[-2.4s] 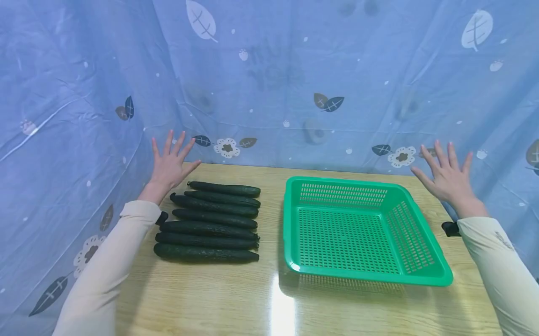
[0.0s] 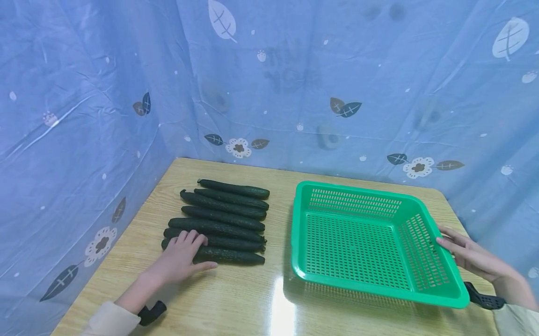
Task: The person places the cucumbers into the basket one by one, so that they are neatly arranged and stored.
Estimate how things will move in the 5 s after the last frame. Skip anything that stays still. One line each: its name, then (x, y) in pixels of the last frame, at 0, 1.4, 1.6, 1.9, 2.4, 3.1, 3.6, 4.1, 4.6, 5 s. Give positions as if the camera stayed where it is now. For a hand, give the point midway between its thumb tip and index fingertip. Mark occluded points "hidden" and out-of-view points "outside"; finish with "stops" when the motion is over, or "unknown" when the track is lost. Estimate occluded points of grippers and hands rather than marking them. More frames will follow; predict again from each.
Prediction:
dark green cucumber: (213, 255) (212, 253) (212, 252) (215, 247) (226, 227) (251, 212) (273, 204) (297, 198) (314, 193) (332, 191)
left hand: (212, 257) (212, 255) (213, 255) (216, 248) (226, 230) (250, 214) (273, 206) (297, 200) (316, 193) (335, 190)

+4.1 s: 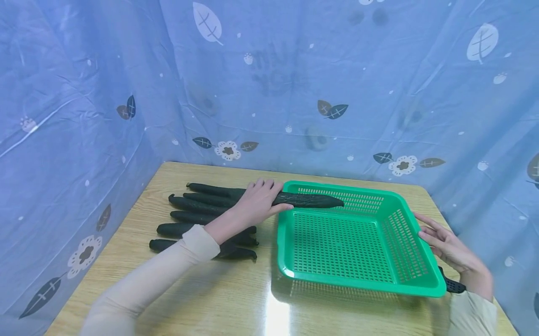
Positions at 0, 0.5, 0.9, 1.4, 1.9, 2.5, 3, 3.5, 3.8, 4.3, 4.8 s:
dark green cucumber: (287, 199) (304, 193) (321, 191) (338, 190) (347, 195) (344, 206) (340, 216) (338, 219) stops
left hand: (288, 200) (306, 193) (324, 190) (343, 189) (353, 193) (354, 205) (350, 215) (347, 219) (347, 218) (349, 211) (348, 201)

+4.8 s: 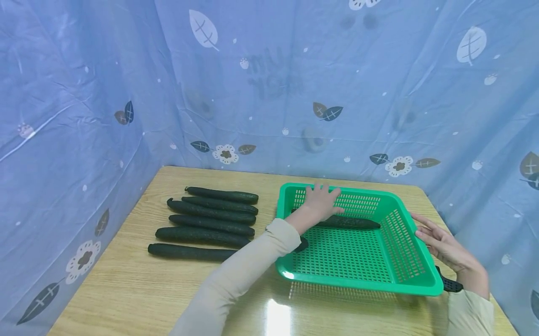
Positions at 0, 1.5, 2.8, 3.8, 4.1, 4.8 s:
left hand: (345, 202) (323, 203) (262, 231) (213, 251) (211, 254) (212, 258)

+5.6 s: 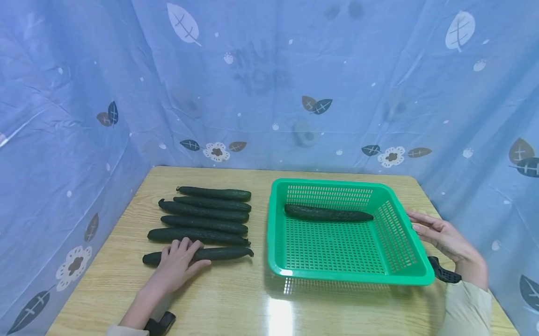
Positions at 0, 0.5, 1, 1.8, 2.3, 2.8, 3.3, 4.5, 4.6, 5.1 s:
dark green cucumber with hooked tip: (197, 255) (193, 242) (205, 228) (230, 211) (246, 209) (264, 202) (283, 197) (334, 209) (335, 210) (332, 213)
left hand: (208, 256) (204, 242) (214, 228) (242, 213) (257, 208) (275, 202) (296, 195) (348, 206) stops

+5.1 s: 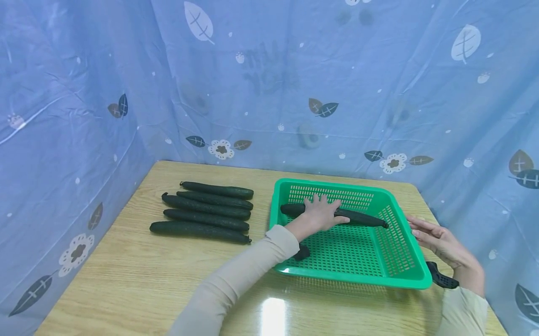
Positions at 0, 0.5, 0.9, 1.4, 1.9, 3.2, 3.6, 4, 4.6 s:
dark green cucumber with hooked tip: (334, 215) (332, 214) (331, 215) (328, 222) stops
left hand: (348, 211) (346, 210) (346, 212) (342, 218) (340, 216) (350, 208) (342, 206) (327, 207) (292, 208)

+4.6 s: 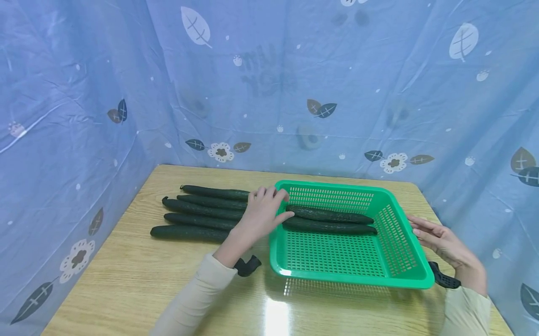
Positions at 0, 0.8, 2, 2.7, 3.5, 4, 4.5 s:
thick dark green cucumber: (200, 233) (200, 233) (201, 234) (201, 235) (202, 234) (208, 219) (226, 212)
left hand: (292, 210) (253, 221) (210, 236) (208, 237) (209, 235) (215, 220) (233, 212)

